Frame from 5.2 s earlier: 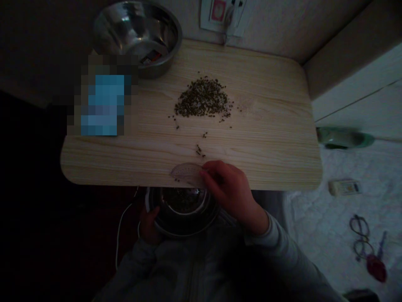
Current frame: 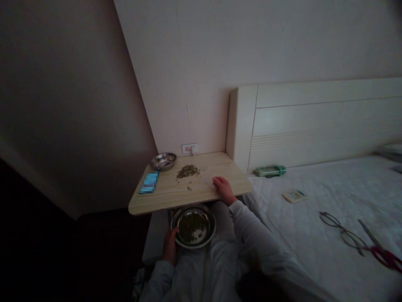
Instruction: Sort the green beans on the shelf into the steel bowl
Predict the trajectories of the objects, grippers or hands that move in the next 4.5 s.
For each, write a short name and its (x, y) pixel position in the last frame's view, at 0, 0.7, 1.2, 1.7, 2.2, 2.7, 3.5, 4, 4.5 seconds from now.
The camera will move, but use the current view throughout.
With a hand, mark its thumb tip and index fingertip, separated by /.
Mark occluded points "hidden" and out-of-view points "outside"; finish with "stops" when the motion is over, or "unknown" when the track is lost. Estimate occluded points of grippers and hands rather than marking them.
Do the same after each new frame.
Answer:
clear plastic protractor: (214, 182) (213, 182) (213, 183) (211, 182) (210, 180) (190, 180) (186, 188) (188, 192) (189, 196)

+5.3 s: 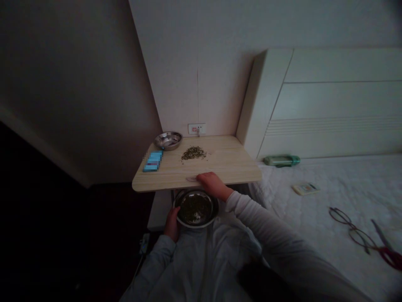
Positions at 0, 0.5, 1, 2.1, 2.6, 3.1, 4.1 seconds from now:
clear plastic protractor: (193, 180) (191, 164) (195, 174) (199, 170) (200, 170) (202, 170) (210, 169)
right hand: (202, 183)/(197, 182) (199, 167)/(194, 166) (202, 174)/(199, 172) (201, 168)/(204, 170) unknown

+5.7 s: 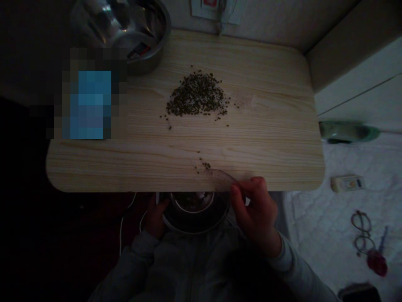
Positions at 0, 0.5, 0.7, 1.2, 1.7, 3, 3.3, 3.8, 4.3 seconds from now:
clear plastic protractor: (224, 179) (216, 180) (216, 184) (207, 187) (210, 183) (225, 186) (230, 184) (236, 177) (241, 178)
right hand: (232, 189)/(233, 191) (227, 190)/(229, 191) (230, 194)/(230, 196) (216, 199)/(219, 205) (219, 197)/(224, 205) (234, 198)/(241, 206) (239, 195)/(244, 203) (250, 184)/(253, 186) (257, 182)/(258, 180)

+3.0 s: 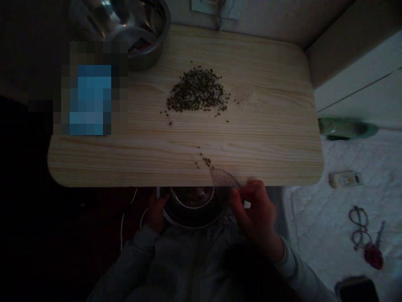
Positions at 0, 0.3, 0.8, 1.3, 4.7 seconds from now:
clear plastic protractor: (225, 181) (230, 179) (236, 172) (240, 172) (234, 149)
steel bowl with green beans: (193, 204) (193, 204) (194, 204) (194, 204) (201, 200)
left hand: (168, 196)/(169, 190) (168, 198)/(168, 195) (168, 192)/(168, 197) (168, 191)/(167, 190) (181, 192)/(177, 194)
right hand: (234, 192)/(240, 200) (239, 190)/(244, 197) (249, 178)/(253, 180) (256, 177)/(257, 175) (248, 145)/(240, 142)

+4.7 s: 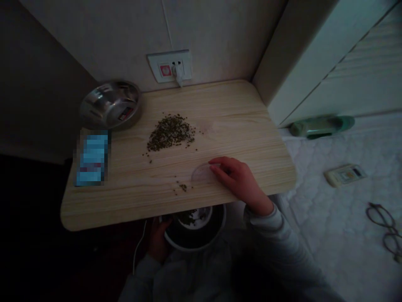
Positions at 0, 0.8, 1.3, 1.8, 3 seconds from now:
clear plastic protractor: (203, 174) (202, 186) (189, 190) (191, 194) (189, 189)
right hand: (213, 168)/(209, 166) (212, 182)/(209, 179) (198, 186)/(197, 182) (200, 189)/(198, 184) (198, 185)/(196, 179)

